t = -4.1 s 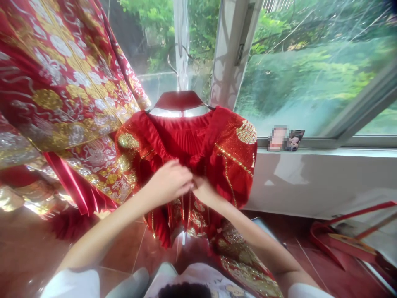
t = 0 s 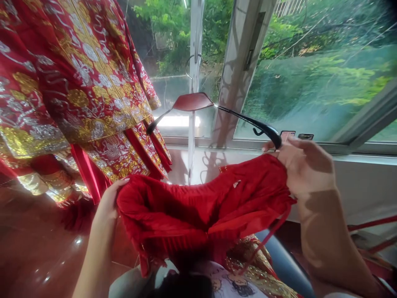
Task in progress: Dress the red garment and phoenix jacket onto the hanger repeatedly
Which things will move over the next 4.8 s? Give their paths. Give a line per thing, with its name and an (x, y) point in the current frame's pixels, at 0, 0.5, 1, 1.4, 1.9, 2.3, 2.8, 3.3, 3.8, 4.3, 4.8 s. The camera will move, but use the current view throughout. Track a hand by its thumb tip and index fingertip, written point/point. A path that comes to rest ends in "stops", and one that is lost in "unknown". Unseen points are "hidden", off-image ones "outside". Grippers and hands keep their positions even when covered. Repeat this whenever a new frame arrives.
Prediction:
red pleated skirt with gold embroidery: (202, 211) (196, 186) (202, 172) (202, 174) (210, 177) (201, 172) (198, 165) (193, 164) (191, 165) (195, 162) (192, 158)
left hand: (131, 182)/(132, 179) (139, 132)/(137, 133) (159, 114)/(153, 119) (236, 119)/(230, 120) (247, 109)/(233, 116) (233, 110)/(250, 79) (157, 117)/(159, 114) (154, 110)/(153, 118) (162, 115)/(160, 123) (153, 121)/(145, 127) (151, 123)/(147, 130)

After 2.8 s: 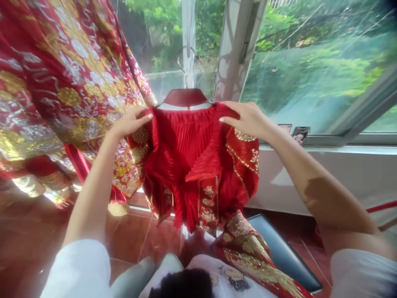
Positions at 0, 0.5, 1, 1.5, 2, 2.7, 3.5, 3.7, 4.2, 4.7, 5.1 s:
red pleated skirt with gold embroidery: (194, 161) (188, 161) (187, 162) (190, 159) (188, 154) (189, 157) (202, 153) (198, 154) (202, 149) (192, 157) (194, 156)
left hand: (151, 115)/(153, 112) (148, 107)/(147, 116) (156, 113)/(155, 120) (147, 119)/(139, 125) (145, 121)/(142, 129) (167, 169)/(163, 175) (187, 169)/(184, 168) (190, 168)/(184, 168) (188, 162)/(183, 161) (190, 184)/(186, 182) (190, 201)/(190, 202)
right hand: (221, 118)/(220, 107) (219, 97)/(234, 109) (214, 113)/(217, 117) (232, 111)/(234, 121) (231, 118)/(233, 116) (220, 163)/(224, 173) (192, 168)/(198, 174) (193, 167)/(203, 175) (192, 155)/(201, 164) (194, 176)/(192, 174) (207, 209)/(213, 214)

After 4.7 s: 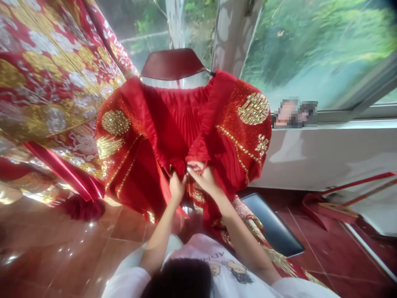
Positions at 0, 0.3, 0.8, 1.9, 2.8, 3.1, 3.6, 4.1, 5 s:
red pleated skirt with gold embroidery: (186, 145) (188, 143) (193, 137) (193, 138) (192, 140) (191, 138) (189, 140) (191, 140) (188, 143)
left hand: (185, 175)/(181, 172) (186, 191)/(186, 192) (193, 204)/(194, 208) (188, 187)/(189, 191) (193, 181)/(193, 185) (172, 176)/(182, 178) (183, 185)/(187, 193) (179, 188)/(181, 184) (177, 179)/(169, 196)
right hand: (188, 168)/(186, 165) (204, 198)/(210, 203) (192, 199)/(192, 202) (187, 184)/(188, 194) (181, 165)/(183, 174) (189, 191)/(192, 202) (183, 177)/(186, 183) (190, 181)/(186, 185) (188, 185)/(188, 194)

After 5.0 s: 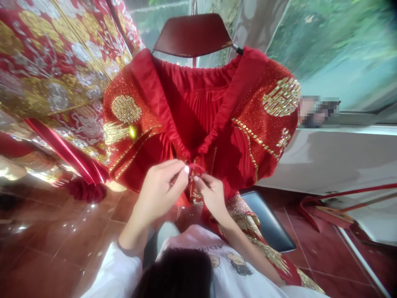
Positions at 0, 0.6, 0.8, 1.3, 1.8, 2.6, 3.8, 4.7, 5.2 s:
red pleated skirt with gold embroidery: (198, 132) (200, 128) (199, 128) (199, 131) (197, 131) (196, 133) (202, 146) (196, 145) (200, 145)
left hand: (185, 169)/(176, 187) (194, 161)/(182, 176) (195, 168)/(187, 181) (194, 167)/(193, 169) unknown
right hand: (194, 177)/(192, 185) (193, 179)/(196, 191) (193, 179)/(196, 192) (191, 181)/(196, 195) (224, 164)/(222, 156) (202, 134)/(200, 137) (228, 126)/(220, 126) (213, 89)/(208, 100) (235, 70)/(242, 80)

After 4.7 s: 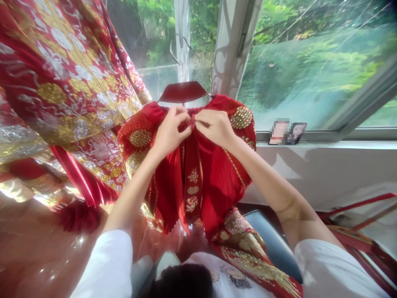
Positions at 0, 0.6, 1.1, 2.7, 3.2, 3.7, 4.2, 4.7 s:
red pleated skirt with gold embroidery: (189, 161) (192, 161) (191, 162) (194, 156) (192, 156) (193, 154) (193, 155) (198, 160)
left hand: (187, 128)/(186, 129) (179, 124)/(177, 123) (171, 125)/(166, 126) unknown
right hand: (198, 122)/(196, 129) (210, 112)/(216, 117) (210, 119)/(217, 122) (214, 92)/(231, 101) (216, 89)/(224, 98) (217, 89)/(233, 98) (239, 96)/(245, 109) (153, 160)/(156, 161)

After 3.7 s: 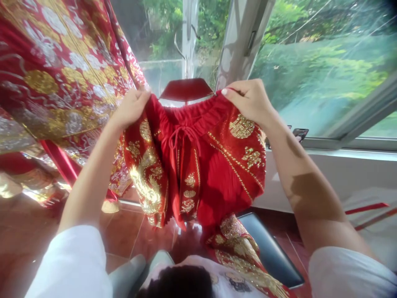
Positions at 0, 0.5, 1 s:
right hand: (224, 88)/(241, 100) (247, 98)/(252, 112) (150, 161)/(154, 162)

